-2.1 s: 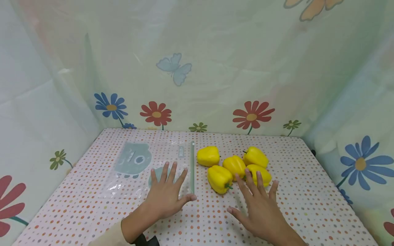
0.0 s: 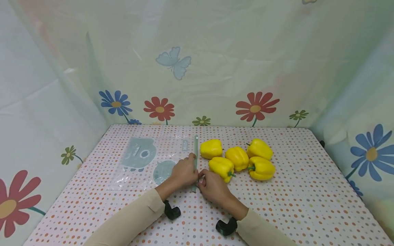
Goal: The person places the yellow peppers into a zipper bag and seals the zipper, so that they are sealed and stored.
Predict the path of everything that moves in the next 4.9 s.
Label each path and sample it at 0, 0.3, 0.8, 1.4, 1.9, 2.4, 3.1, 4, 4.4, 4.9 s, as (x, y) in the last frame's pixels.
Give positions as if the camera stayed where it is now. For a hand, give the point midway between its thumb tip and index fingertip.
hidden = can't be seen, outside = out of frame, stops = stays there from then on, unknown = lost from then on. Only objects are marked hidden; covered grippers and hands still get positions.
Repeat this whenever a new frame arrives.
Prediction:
clear printed zipper bag: (156, 163) (156, 163) (157, 163) (157, 161) (156, 160) (157, 160) (175, 151) (166, 160) stops

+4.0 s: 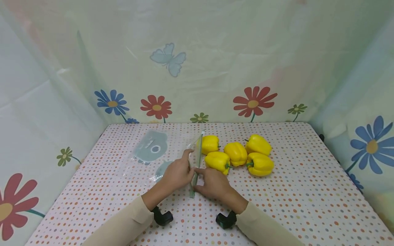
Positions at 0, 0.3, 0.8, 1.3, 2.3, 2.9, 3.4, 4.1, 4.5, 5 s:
clear printed zipper bag: (164, 159) (163, 159) (163, 159) (154, 166) stops
right hand: (203, 178) (204, 177) (203, 177) (204, 180) (203, 180) (203, 180) (203, 180) (205, 180) (218, 183) (242, 162)

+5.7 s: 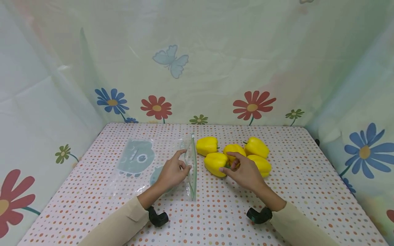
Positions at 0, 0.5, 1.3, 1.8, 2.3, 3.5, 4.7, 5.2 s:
yellow bell pepper: (217, 165) (216, 165) (217, 166) (217, 166) (217, 166) (216, 165) (212, 165) (205, 168)
right hand: (232, 161) (232, 161) (231, 167) (232, 164) (232, 163) (232, 163) (228, 161) (221, 165)

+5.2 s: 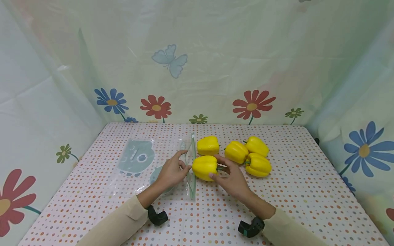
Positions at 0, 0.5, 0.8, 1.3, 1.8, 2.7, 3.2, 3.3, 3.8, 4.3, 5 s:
yellow bell pepper: (205, 167) (204, 168) (203, 168) (200, 166) (200, 168) (199, 167) (199, 166) (199, 166) (195, 165) stops
right hand: (221, 164) (219, 166) (218, 165) (215, 165) (215, 166) (215, 165) (215, 164) (215, 164) (211, 162) stops

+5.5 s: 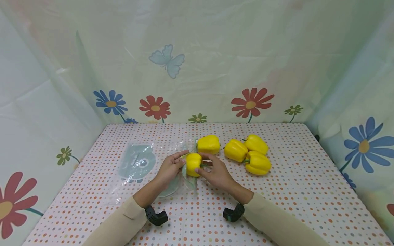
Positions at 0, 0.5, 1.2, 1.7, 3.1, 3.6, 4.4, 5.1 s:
yellow bell pepper: (193, 165) (192, 165) (191, 164) (190, 164) (187, 162) (185, 162) (183, 162) (182, 163)
left hand: (195, 155) (195, 155) (195, 155) (195, 155) (186, 156) stops
right hand: (207, 161) (205, 161) (204, 161) (202, 161) (202, 160) (198, 159) (196, 159) (192, 158)

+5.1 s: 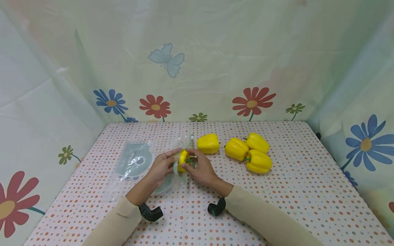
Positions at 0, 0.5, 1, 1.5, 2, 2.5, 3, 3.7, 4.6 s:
right hand: (193, 157) (193, 157) (216, 157) (262, 156) (273, 155) (265, 155) (264, 155) (265, 155) (269, 150)

